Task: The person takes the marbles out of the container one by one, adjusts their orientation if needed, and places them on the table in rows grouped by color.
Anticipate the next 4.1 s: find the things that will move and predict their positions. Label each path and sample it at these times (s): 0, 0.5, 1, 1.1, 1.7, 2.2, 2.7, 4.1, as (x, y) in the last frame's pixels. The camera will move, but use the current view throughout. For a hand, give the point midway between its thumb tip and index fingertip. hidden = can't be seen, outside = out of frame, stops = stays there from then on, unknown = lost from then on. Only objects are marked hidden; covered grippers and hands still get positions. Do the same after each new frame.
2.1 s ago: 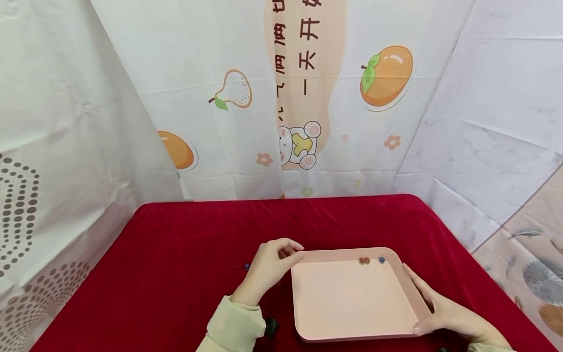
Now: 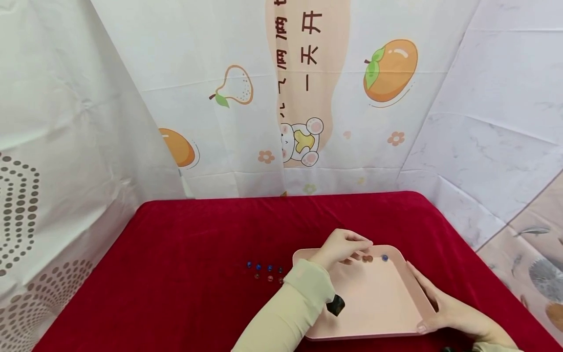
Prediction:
left hand: (373, 247) (379, 251) (378, 258) (376, 259) (373, 262) (375, 263) (375, 266) (373, 257)

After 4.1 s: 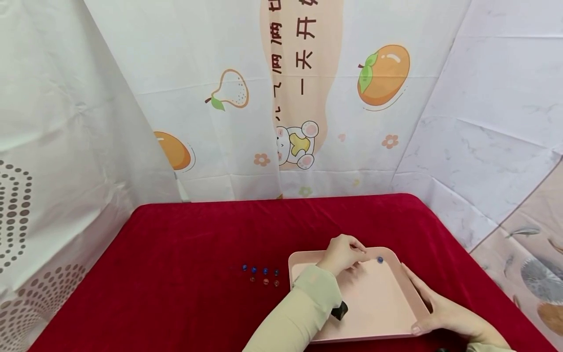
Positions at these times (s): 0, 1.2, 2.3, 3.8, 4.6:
reddish-brown glass marble: hidden (371, 230) (331, 238) (292, 250) (276, 254)
left hand: (368, 258) (380, 235) (338, 242) (296, 255) (277, 258)

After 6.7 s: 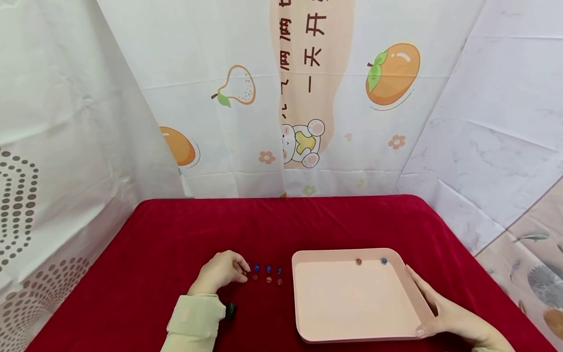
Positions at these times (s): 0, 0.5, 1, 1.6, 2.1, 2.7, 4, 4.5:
left hand: (243, 280) (244, 280) (242, 277) (253, 258) (275, 254) (298, 268) (326, 265) (335, 245)

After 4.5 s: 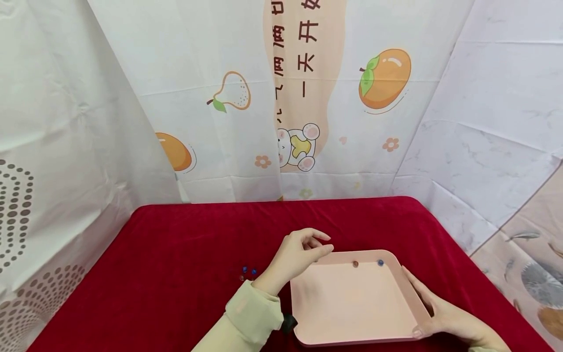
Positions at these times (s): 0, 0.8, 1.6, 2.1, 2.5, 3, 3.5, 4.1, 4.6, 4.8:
left hand: (331, 246) (346, 233) (361, 244) (366, 253) (365, 261) (362, 267) (359, 271) (357, 275) (365, 275) (369, 271)

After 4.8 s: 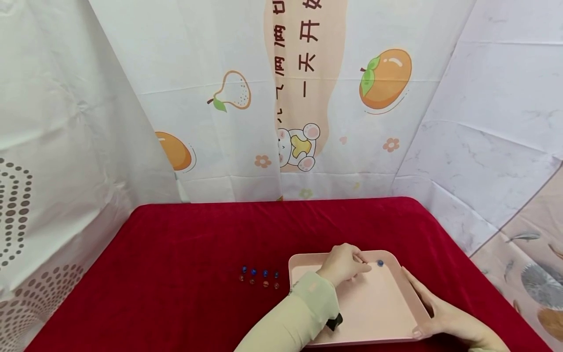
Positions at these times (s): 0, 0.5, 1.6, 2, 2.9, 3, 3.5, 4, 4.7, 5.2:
reddish-brown glass marble: (366, 262) (372, 253) (346, 237) (329, 238) (281, 241) (277, 242) (259, 245) (242, 246) (232, 259) (232, 272)
left hand: (369, 271) (380, 261) (351, 243) (335, 245) (283, 246) (280, 246) (260, 249) (243, 249) (232, 265) (232, 279)

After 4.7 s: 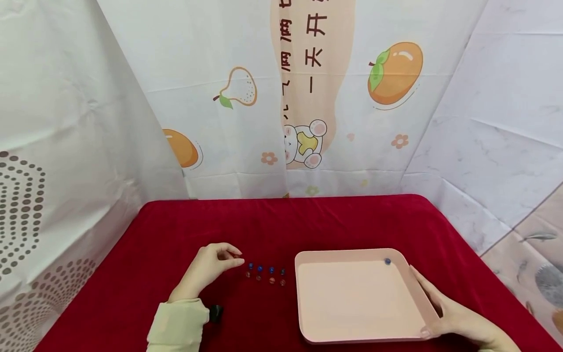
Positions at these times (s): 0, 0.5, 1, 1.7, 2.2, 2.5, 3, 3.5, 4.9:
reddish-brown glass marble: (238, 256) (238, 269) stops
left hand: (238, 262) (239, 275) (238, 276) (238, 275) (238, 254) (251, 248) (268, 249) (300, 247) (362, 235)

